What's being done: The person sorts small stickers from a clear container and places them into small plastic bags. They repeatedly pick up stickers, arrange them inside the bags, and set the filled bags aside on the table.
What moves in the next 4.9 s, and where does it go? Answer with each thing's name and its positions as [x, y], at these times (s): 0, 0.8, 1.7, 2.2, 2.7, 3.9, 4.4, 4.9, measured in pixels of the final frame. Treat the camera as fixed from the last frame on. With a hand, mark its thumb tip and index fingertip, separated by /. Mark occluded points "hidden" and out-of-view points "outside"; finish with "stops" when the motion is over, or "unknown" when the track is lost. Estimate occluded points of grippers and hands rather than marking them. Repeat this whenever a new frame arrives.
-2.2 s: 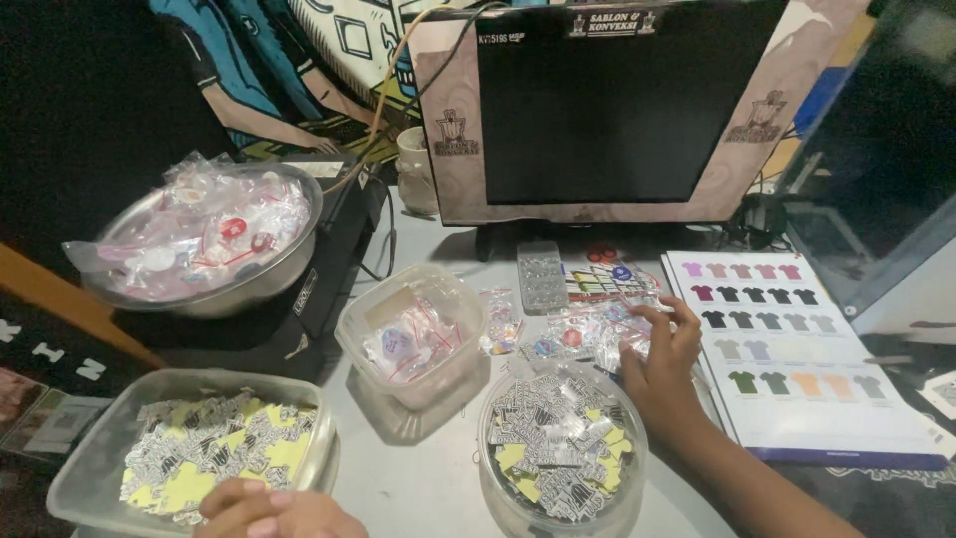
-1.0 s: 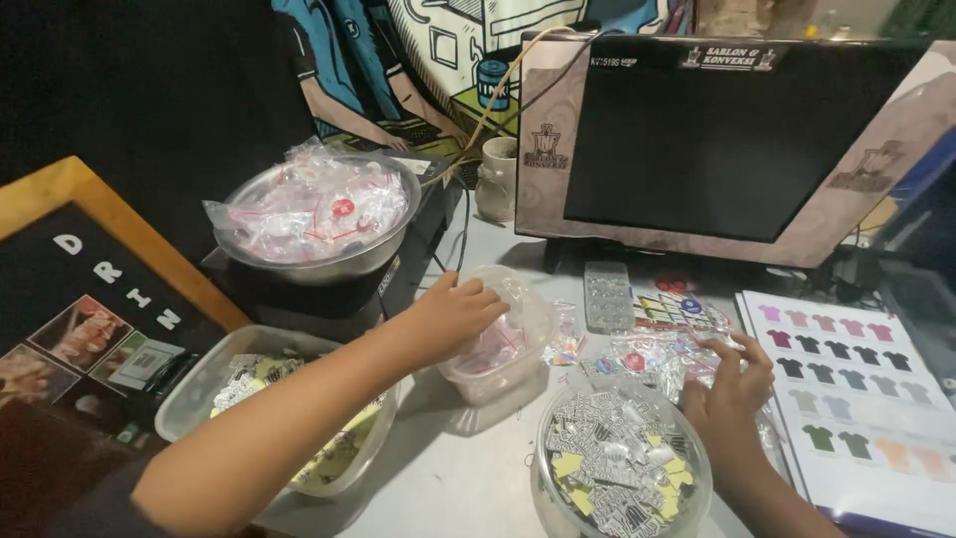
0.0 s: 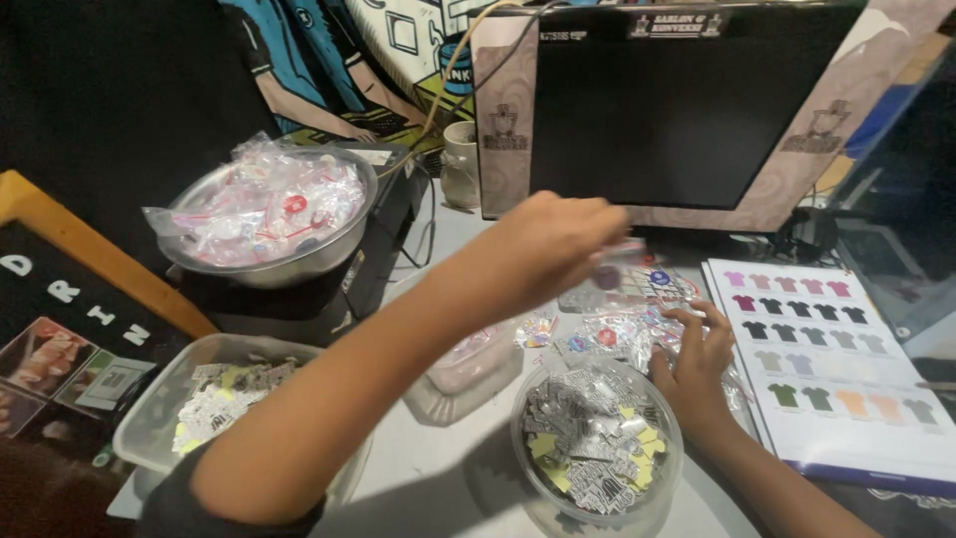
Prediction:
small clear zip bag with purple pin: [609, 269] [606, 321] [596, 392] [602, 398] [604, 391] [589, 392] [592, 394] [584, 378]
left hand: [594, 257]/[613, 238] [607, 315]/[607, 318] [609, 423]/[608, 340] [614, 427]/[619, 356] [593, 379]/[589, 372] [615, 415]/[603, 363] [617, 410]/[603, 371] [610, 397]/[596, 354]
right hand: [656, 355]/[665, 320] [672, 350]/[677, 318] [624, 403]/[626, 384] [609, 421]/[610, 398] [637, 386]/[628, 389] [622, 410]/[615, 396] [626, 409]/[620, 403] [594, 450]/[607, 418]

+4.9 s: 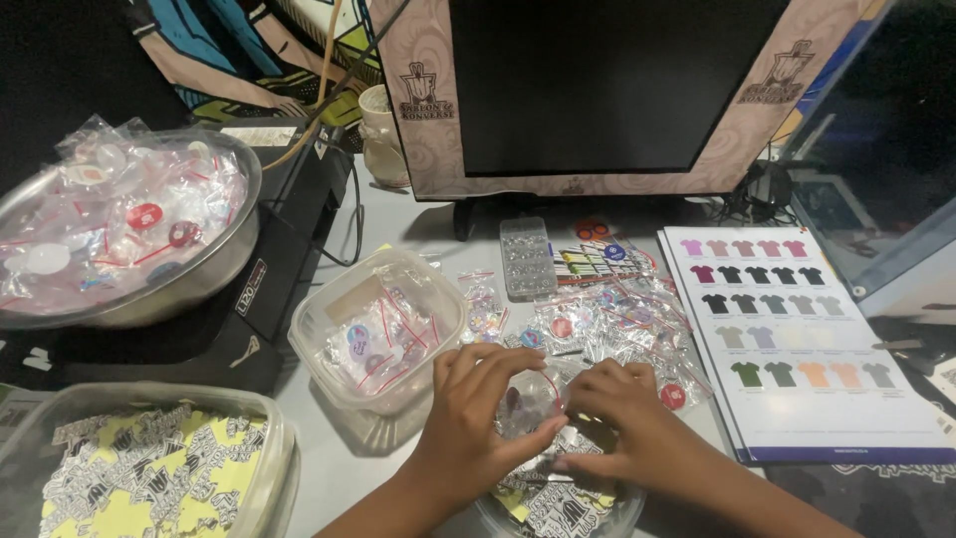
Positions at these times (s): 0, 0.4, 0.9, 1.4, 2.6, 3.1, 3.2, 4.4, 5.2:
small clear zip bag with purple pin: [530, 403] [532, 399] [537, 402] [550, 414] [567, 432] [584, 446] [588, 446] [580, 444] [546, 391]
black-and-white logo sticker: hidden [565, 427] [576, 391] [576, 403] [577, 421] hidden hidden hidden hidden
left hand: [562, 422]/[543, 372] [558, 416]/[545, 370] [560, 416]/[546, 370] [575, 432]/[561, 385] [596, 443]/[576, 396] [609, 458]/[593, 418] [610, 457]/[596, 419] [601, 458]/[587, 412] [551, 405]/[548, 368]
right hand: [551, 472]/[563, 429] [573, 436]/[576, 430] [593, 400]/[602, 391] [580, 416]/[586, 388] [586, 424]/[576, 414] [593, 443]/[603, 434] [598, 445]/[608, 438] [577, 434]/[586, 431] [574, 414]/[574, 408]

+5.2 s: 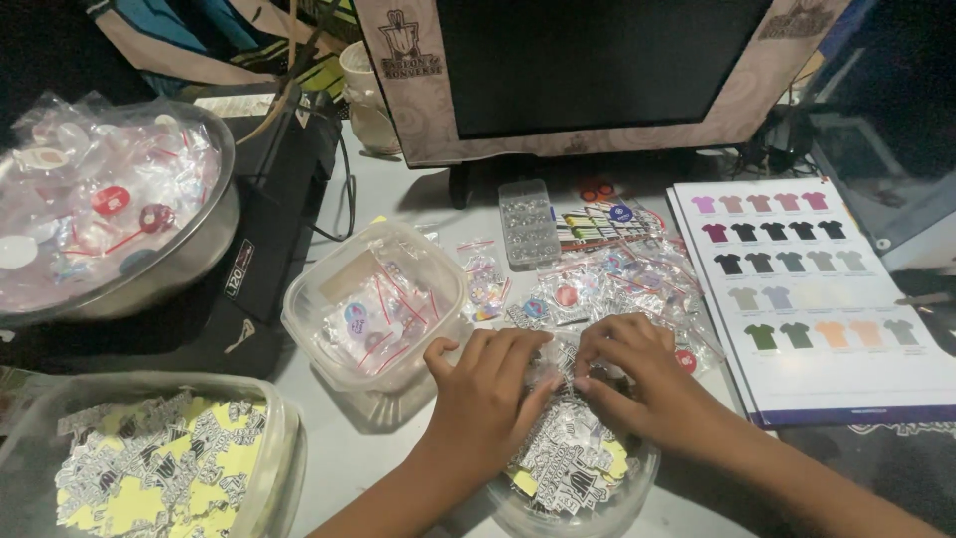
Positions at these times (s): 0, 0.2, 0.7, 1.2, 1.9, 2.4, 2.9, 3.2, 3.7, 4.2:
small clear zip bag with purple pin: [547, 366] [545, 363] [547, 366] [554, 374] [560, 381] [563, 379] [578, 405] [588, 417] [586, 416] [591, 423]
left hand: [552, 380]/[547, 342] [550, 379]/[547, 341] [551, 381]/[546, 341] [575, 397]/[562, 349] [580, 399]/[564, 356] [577, 396]/[567, 356] [589, 422]/[588, 381] [600, 432]/[598, 393] [606, 439]/[597, 385] [605, 448]/[596, 388]
right hand: [577, 386]/[577, 380] [588, 367]/[582, 368] [598, 359]/[592, 354] [592, 368]/[587, 352] [592, 376]/[597, 370] [592, 377]/[591, 376] [590, 391]/[579, 363] [600, 403]/[599, 404] [580, 407]/[578, 397] [589, 407]/[610, 411]

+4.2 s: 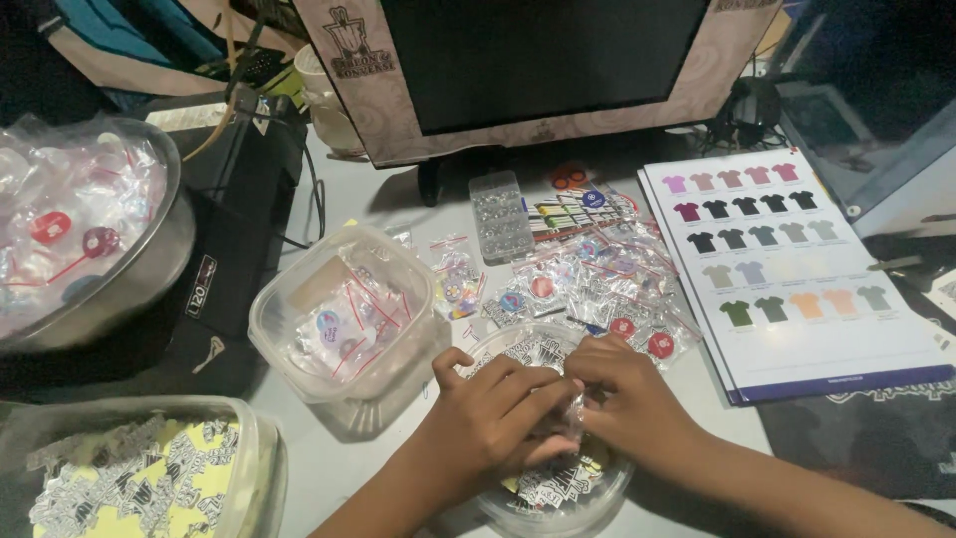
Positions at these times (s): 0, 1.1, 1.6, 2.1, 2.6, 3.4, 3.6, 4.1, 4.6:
small clear zip bag with purple pin: [565, 417] [545, 384] [556, 386] [557, 392] [551, 392] [548, 403] [520, 377] stops
left hand: [578, 442]/[566, 382] [527, 373]/[530, 365] [535, 384]/[536, 360] [536, 385]/[541, 368] [531, 379]/[534, 364] [561, 419]/[552, 365] [545, 396]/[531, 351] [536, 386]/[531, 351] [532, 387]/[530, 350]
right hand: [565, 400]/[585, 403] [561, 389]/[583, 389] [564, 380]/[597, 390] [564, 382]/[575, 385] [564, 388]/[579, 391] [564, 388]/[558, 385] [568, 372]/[555, 358] [550, 437]/[557, 380] [565, 372]/[578, 374]

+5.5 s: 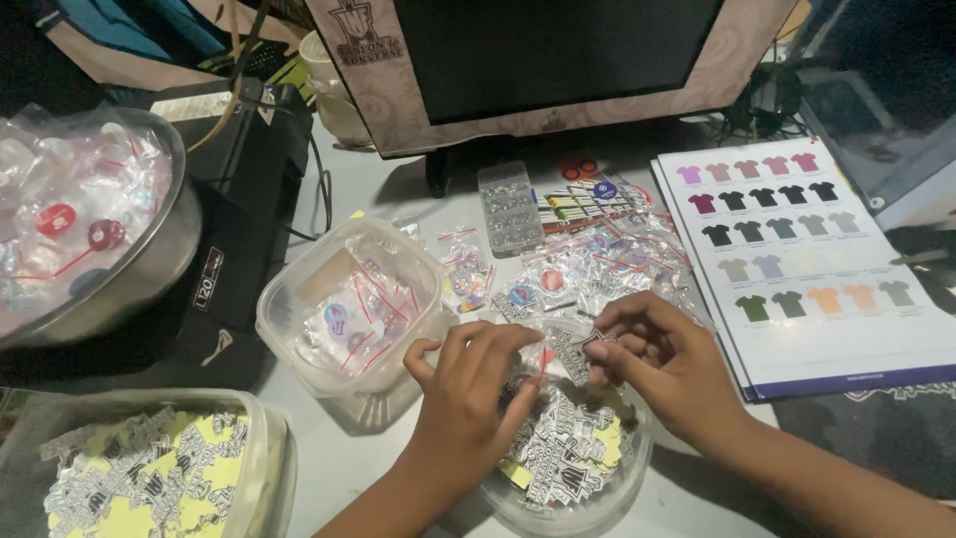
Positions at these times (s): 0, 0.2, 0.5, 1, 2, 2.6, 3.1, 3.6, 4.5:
small clear zip bag with purple pin: [527, 368] [532, 376] [543, 387] [555, 400] [566, 411] [571, 403] [560, 395] [560, 396] [566, 400]
black-and-white logo sticker: [578, 356] [570, 373] [578, 377] [574, 386] hidden hidden hidden hidden hidden
left hand: [537, 377]/[536, 343] [543, 392]/[549, 350] [559, 404]/[561, 359] [575, 417]/[569, 366] [592, 431]/[578, 372] [556, 405]/[558, 363] [539, 382]/[541, 359] [545, 392]/[543, 352] [550, 390]/[530, 348]
right hand: [591, 355]/[597, 335] [580, 370]/[579, 351] [582, 374]/[579, 354] [577, 388]/[565, 343] [583, 391]/[568, 387] [568, 393]/[590, 393] [574, 395]/[573, 393] [583, 398]/[593, 396] [568, 415]/[597, 410]

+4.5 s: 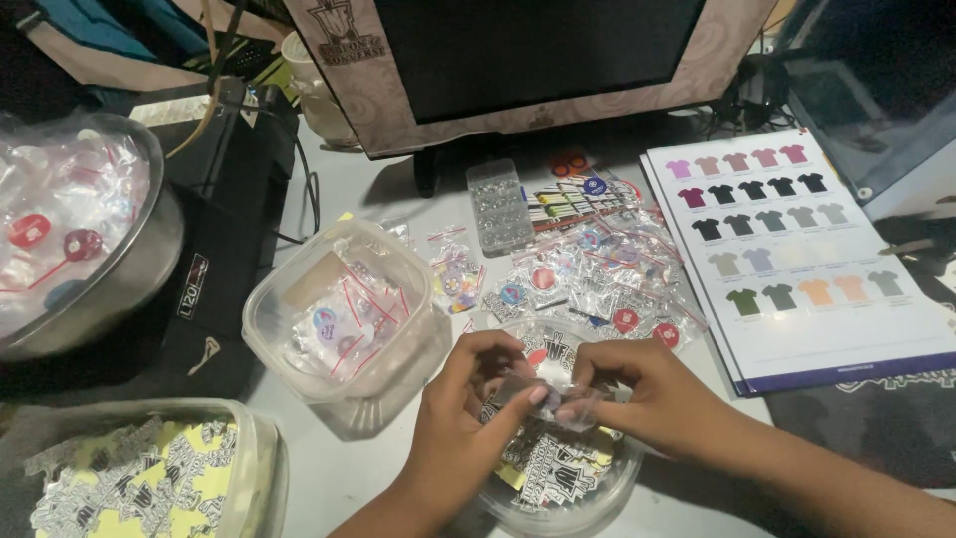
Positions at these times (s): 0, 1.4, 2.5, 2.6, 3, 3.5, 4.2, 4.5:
small clear zip bag with purple pin: [556, 400] [657, 244] hidden hidden hidden hidden hidden hidden
small clear zip bag with dark round pin: hidden hidden hidden hidden hidden hidden [406, 332] [491, 307]
left hand: [539, 391]/[519, 349] [476, 367]/[479, 362] [337, 531]/[328, 526] [339, 526]/[335, 508] [395, 484]/[365, 446] [375, 490]/[350, 470] [348, 535]/[345, 517] outside/[418, 531]
right hand: [558, 416]/[588, 409] [704, 231]/[669, 228] [620, 320]/[624, 288] [612, 324]/[615, 294] [379, 349]/[371, 334] [339, 329]/[347, 318] [425, 313]/[428, 317] [518, 292]/[518, 303]

